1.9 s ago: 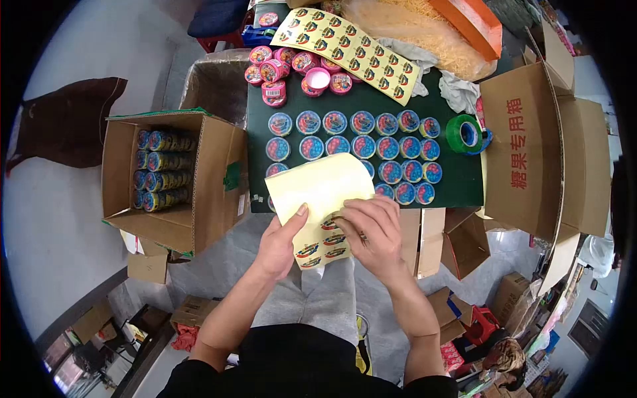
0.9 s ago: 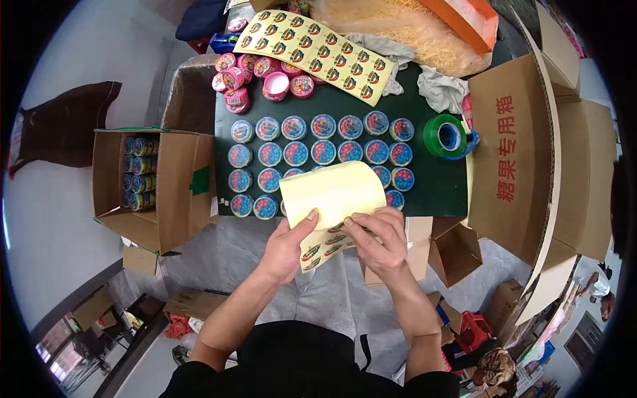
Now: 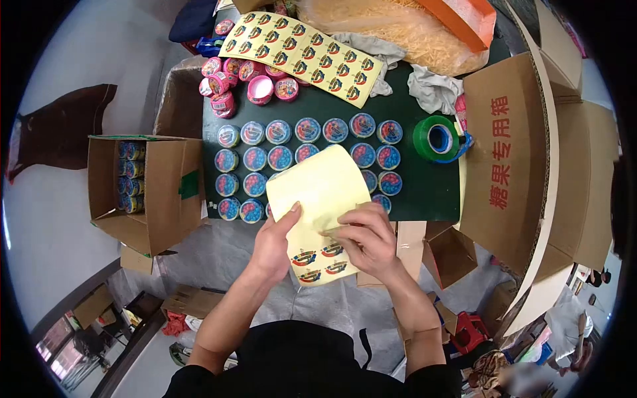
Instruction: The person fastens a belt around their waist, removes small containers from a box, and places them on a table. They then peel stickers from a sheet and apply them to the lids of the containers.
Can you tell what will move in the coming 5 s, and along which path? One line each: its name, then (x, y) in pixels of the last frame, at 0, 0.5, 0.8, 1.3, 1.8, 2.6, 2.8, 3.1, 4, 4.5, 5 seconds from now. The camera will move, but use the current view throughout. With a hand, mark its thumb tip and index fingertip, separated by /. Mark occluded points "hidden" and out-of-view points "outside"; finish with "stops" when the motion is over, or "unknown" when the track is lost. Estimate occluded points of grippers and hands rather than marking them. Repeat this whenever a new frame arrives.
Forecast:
partly used yellow sticker sheet: (318, 211) (292, 217) (297, 217) (293, 233) (253, 228) (231, 246) (234, 249) (249, 248) (273, 229) (246, 239) (214, 244)
colorful logo sticker: (327, 229) (390, 155) stops
colorful logo sticker: hidden (317, 205) (324, 205) (329, 215) (296, 239) (266, 253) (267, 257) (277, 262) (362, 154) stops
colorful logo sticker: hidden (330, 226) (337, 226) (335, 244) (297, 253) (267, 271) (269, 276) (283, 276) (311, 240) (285, 251) (245, 261)
colorful logo sticker: (332, 250) (306, 240) (312, 241) (309, 256) (272, 262) (242, 275) (243, 278) (255, 276) (285, 252) (258, 260) (227, 266)
colorful logo sticker: (304, 258) (284, 257) (289, 257) (284, 270) (248, 273) (219, 281) (219, 282) (228, 279) (262, 264) (235, 271) (204, 272)
left hand: (294, 204)/(307, 197) (256, 211)/(264, 203) (259, 211)/(270, 202) (262, 221)/(274, 208) (236, 245)/(247, 227) (210, 245)/(226, 227) (212, 244)/(229, 227) (217, 233)/(231, 216) (238, 220)/(246, 208) (212, 227)/(229, 212) (199, 252)/(210, 235)
right hand: (339, 233)/(340, 231) (394, 154)/(398, 149) (396, 155)/(409, 140) (327, 220)/(327, 198) (298, 242)/(294, 226) (273, 258)/(262, 248) (276, 264)/(264, 256) (280, 272)/(280, 263) (360, 158)/(374, 138) (290, 252)/(287, 225) (249, 261)/(248, 244)

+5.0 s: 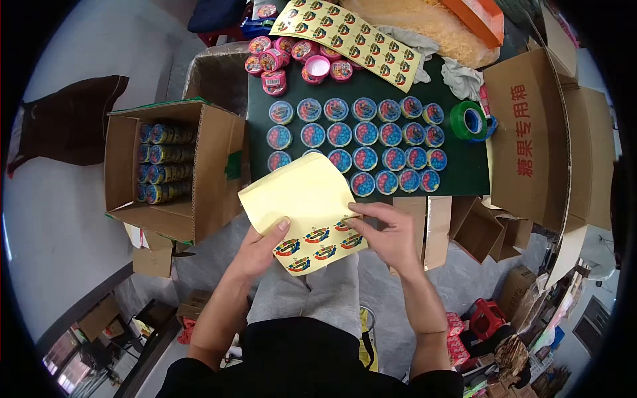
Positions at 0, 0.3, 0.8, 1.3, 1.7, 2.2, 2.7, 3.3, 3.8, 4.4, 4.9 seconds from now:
partly used yellow sticker sheet: (304, 210) (290, 206) (296, 205) (321, 206) (313, 196) (325, 194) (321, 191) (298, 202) (287, 200) (278, 205) (283, 205)
colorful logo sticker: (344, 224) (333, 219) (337, 228) (359, 224) (400, 140) (391, 133) stops
colorful logo sticker: (317, 235) (304, 231) (309, 233) (331, 231) (324, 215) (341, 213) (341, 210) (316, 226) (306, 232) (366, 131) (366, 130)
colorful logo sticker: (287, 247) (275, 243) (279, 242) (303, 241) (305, 232) (324, 233) (323, 231) (296, 244) (278, 239) (267, 235) (272, 235)
left hand: (284, 221)/(291, 204) (269, 215)/(278, 198) (277, 218)/(286, 202) (298, 210)/(306, 198) (289, 203)/(291, 195) (304, 207)/(305, 197) (305, 201)/(312, 193) (285, 213)/(296, 206) (268, 206)/(276, 198) (255, 207)/(260, 199) (259, 206)/(265, 198)
right hand: (350, 223)/(350, 203) (341, 221)/(340, 208) (345, 224)/(343, 209) (372, 227)/(371, 220) (409, 140)/(411, 134) (400, 131)/(407, 117) (364, 211)/(363, 188) (331, 230)/(323, 216) (309, 236)/(309, 228) (368, 131)/(372, 125) (347, 151)/(363, 125)

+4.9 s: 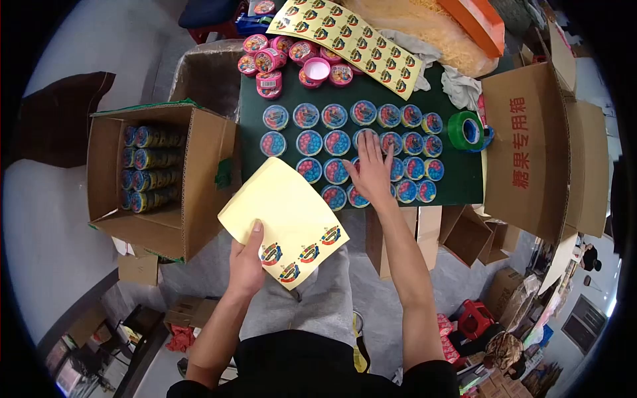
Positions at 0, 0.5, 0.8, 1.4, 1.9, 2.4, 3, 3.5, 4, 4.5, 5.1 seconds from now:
partly used yellow sticker sheet: (282, 222) (310, 203) (326, 207) (309, 221) (292, 228) (279, 228) (250, 228) (253, 216) (258, 220) (270, 221) (277, 218)
colorful logo sticker: (271, 254) (322, 237) (338, 243) (330, 248) (312, 262) (297, 265) (339, 143) stops
left hand: (257, 223)/(262, 214) (299, 224)/(318, 221) (314, 229)/(336, 239) (317, 248)/(339, 249) (286, 258)/(312, 256) (269, 253)/(295, 252) (230, 251)/(250, 250) (230, 233)/(248, 234) (231, 221)/(250, 214) (256, 232)/(267, 215) (262, 232)/(270, 221)
right hand: (346, 161)/(364, 135) (323, 252)/(323, 229) (347, 250)/(345, 232) (343, 254)/(334, 247) (327, 265)/(313, 266) (313, 272)/(290, 268) (340, 141)/(344, 134) (331, 148)/(336, 127) (296, 222)/(300, 186) (304, 239)/(297, 222) (312, 241)/(305, 233)

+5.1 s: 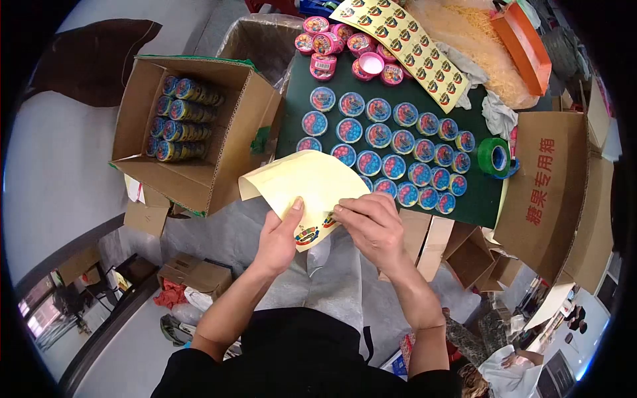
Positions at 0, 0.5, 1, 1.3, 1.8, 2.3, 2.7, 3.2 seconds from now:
partly used yellow sticker sheet: (313, 192) (299, 183) (294, 175) (290, 177) (294, 191) (335, 202) (314, 213) (299, 222)
left hand: (294, 203)/(303, 194) (288, 195)/(301, 195) (280, 184)/(295, 183) (277, 180)/(290, 180) (293, 184)/(310, 185) (338, 207)/(349, 209) (317, 218)/(326, 217) (280, 221)/(292, 209)
right hand: (342, 221)/(339, 211) (332, 215)/(326, 201) (325, 212)/(315, 186) (323, 204)/(302, 189) (324, 223)/(318, 203) (366, 243)/(363, 231) (358, 252)/(349, 250) (336, 239)/(332, 221)

